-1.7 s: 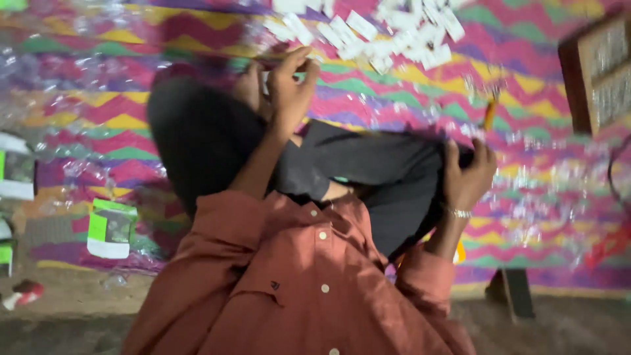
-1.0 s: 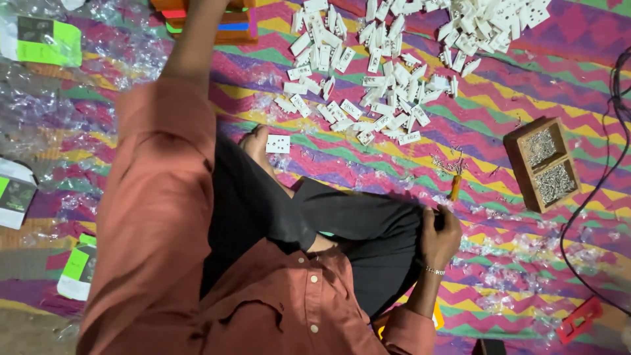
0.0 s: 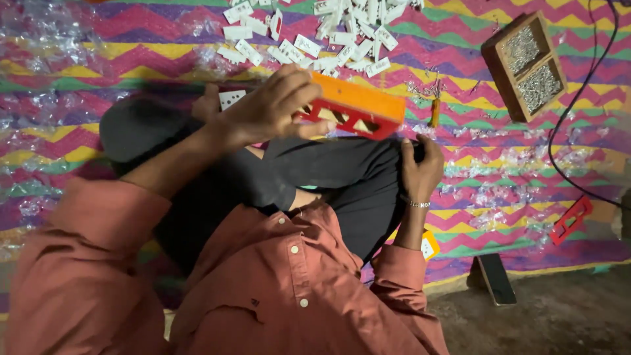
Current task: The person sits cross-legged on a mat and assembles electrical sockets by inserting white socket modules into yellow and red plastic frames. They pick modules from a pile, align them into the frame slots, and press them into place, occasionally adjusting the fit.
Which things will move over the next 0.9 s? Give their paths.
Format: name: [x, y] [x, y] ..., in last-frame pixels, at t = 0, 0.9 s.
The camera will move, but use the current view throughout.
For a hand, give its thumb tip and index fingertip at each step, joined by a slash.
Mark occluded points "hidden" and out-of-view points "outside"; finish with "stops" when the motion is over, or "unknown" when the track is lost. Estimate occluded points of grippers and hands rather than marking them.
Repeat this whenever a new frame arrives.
red three-slot faceplate: [340, 118] [297, 114]
wooden switch box with yellow sides: [350, 100] [298, 117]
left hand: [313, 113]/[333, 123] [279, 128]/[278, 94]
right hand: [407, 141]/[419, 136] [380, 102]/[397, 89]

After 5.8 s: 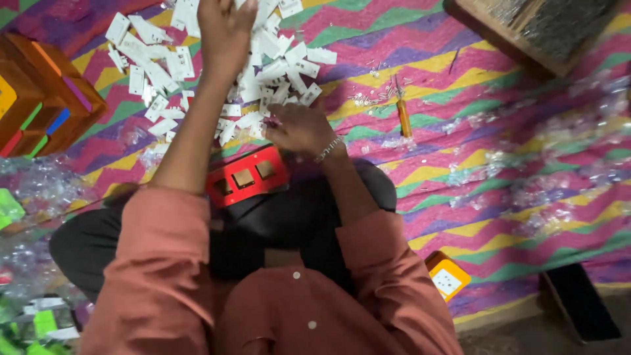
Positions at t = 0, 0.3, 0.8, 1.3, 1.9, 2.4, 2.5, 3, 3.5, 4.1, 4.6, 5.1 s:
red three-slot faceplate: [246, 177] [246, 177] [246, 177] [246, 177] [246, 177] [246, 177] [246, 177] [246, 177] [250, 178] [240, 180] [260, 189] [254, 187]
white square socket module: hidden hidden [164, 199] [187, 274] [171, 314] [133, 260] [152, 230] [229, 184] [242, 161] [260, 163] [218, 210] [228, 193]
left hand: outside [184, 126]/[179, 114] [157, 177]/[161, 164] [176, 250]/[188, 240] [161, 312]/[178, 304] [121, 269]/[121, 246] [147, 239]/[142, 222] [231, 186]/[231, 171] [235, 207]/[208, 169] [230, 206]/[205, 175] [245, 214]/[227, 169] [229, 193]/[226, 169]
right hand: [261, 131]/[266, 108] [251, 143]/[249, 136] [193, 234]/[203, 215] [159, 226]/[199, 220] [181, 234]/[221, 206] [199, 279]/[223, 259] [199, 282]/[218, 262] [225, 184]/[226, 175] [248, 157]/[250, 154] [264, 151]/[260, 148] [218, 207]/[204, 190] [217, 194]/[233, 172]

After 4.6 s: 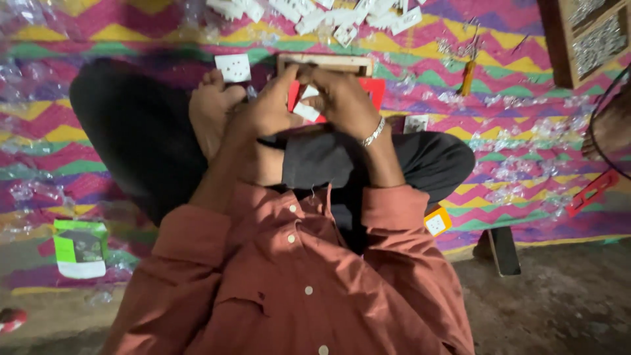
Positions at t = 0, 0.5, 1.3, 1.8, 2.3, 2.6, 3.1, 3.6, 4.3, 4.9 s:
red three-slot faceplate: [333, 99] [323, 95] [310, 73] [332, 89] [335, 88] [336, 83] [340, 88] [338, 93] [339, 97] [338, 100]
white square socket module: [308, 104] [303, 91] [276, 77] [302, 87] [309, 87] [311, 82] [322, 85] [323, 88] [321, 93] [322, 95]
left hand: [306, 120]/[306, 64] [299, 92]/[299, 64] [275, 73]/[270, 50] [302, 88]/[298, 59] [308, 90]/[302, 63] [311, 84]/[307, 61] [321, 87]/[316, 59] [318, 93]/[318, 60] [321, 90]/[323, 66] [323, 92]/[323, 69]
right hand: [306, 101]/[302, 75] [305, 87]/[320, 69] [464, 48]/[469, 39] [443, 34]/[449, 31] [453, 35]/[458, 26] [472, 23]/[472, 35] [348, 80]/[350, 72] [337, 79]/[339, 75] [341, 78]/[345, 75] [331, 81]/[335, 79]

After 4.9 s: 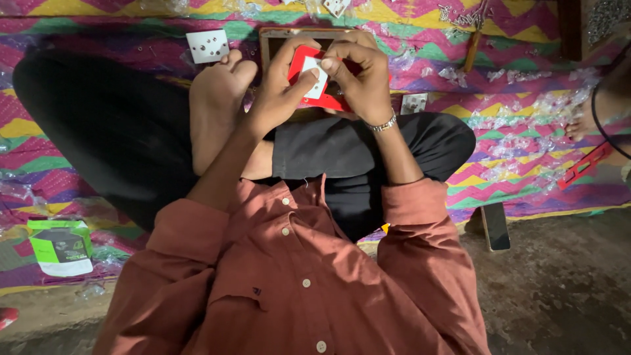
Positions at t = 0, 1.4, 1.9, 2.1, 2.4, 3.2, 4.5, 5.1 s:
red three-slot faceplate: [332, 85] [309, 94] [233, 76] [244, 76] [269, 97] [291, 112] [294, 120] [298, 124]
white square socket module: [314, 78] [283, 69] [276, 71] [283, 68] [292, 76] [297, 78] [291, 82] [294, 86]
left hand: [315, 75]/[314, 48] [279, 55]/[285, 42] [256, 55]/[291, 62] [271, 52]/[297, 62] [283, 64]/[306, 59] [299, 75]/[304, 70] [282, 65]/[298, 51] [289, 70]/[304, 59]
right hand: [323, 62]/[328, 60] outside outside/[453, 2] outside [323, 66]/[322, 64] [307, 65]/[306, 67] [307, 73]/[301, 69] [311, 75]/[307, 79]

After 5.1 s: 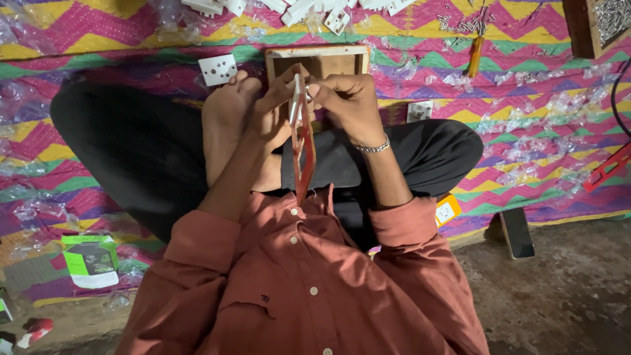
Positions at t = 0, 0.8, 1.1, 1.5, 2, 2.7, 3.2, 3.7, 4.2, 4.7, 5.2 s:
red three-slot faceplate: [303, 136] [300, 137] [291, 137] [301, 140] [296, 141] [295, 143] [269, 138] [310, 60] [314, 49] [301, 41] [305, 42]
white square socket module: [298, 101] [298, 101] [297, 104] [299, 107] [299, 108] [301, 109] [287, 108] [286, 73] [314, 97] [306, 84] [309, 82]
left hand: [292, 86]/[306, 75] [292, 90]/[309, 73] [289, 89]/[306, 77] [296, 92]/[313, 80] [294, 92]/[312, 80] [292, 90]/[310, 76] [283, 80]/[299, 75] [276, 70]/[289, 56] [323, 99]/[319, 76] [315, 88]/[310, 62] [315, 92]/[309, 60]
right hand: [313, 89]/[310, 93] [316, 76]/[309, 82] [316, 78]/[307, 64] [313, 80]/[303, 69] [314, 86]/[304, 73] [313, 88]/[305, 72] [302, 91]/[302, 62] [352, 67]/[314, 58] [337, 79]/[332, 78] unknown

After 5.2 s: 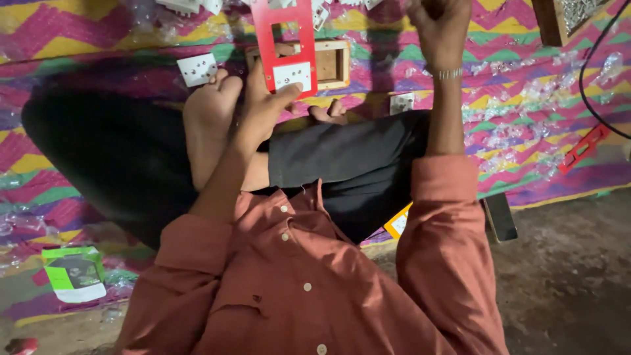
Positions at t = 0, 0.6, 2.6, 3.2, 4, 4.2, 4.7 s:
left hand: [299, 88]/[290, 55] [300, 87]/[292, 55] [281, 84]/[293, 46] [285, 83]/[291, 48] [286, 82]/[292, 43] [284, 82]/[293, 49] [285, 85]/[294, 53]

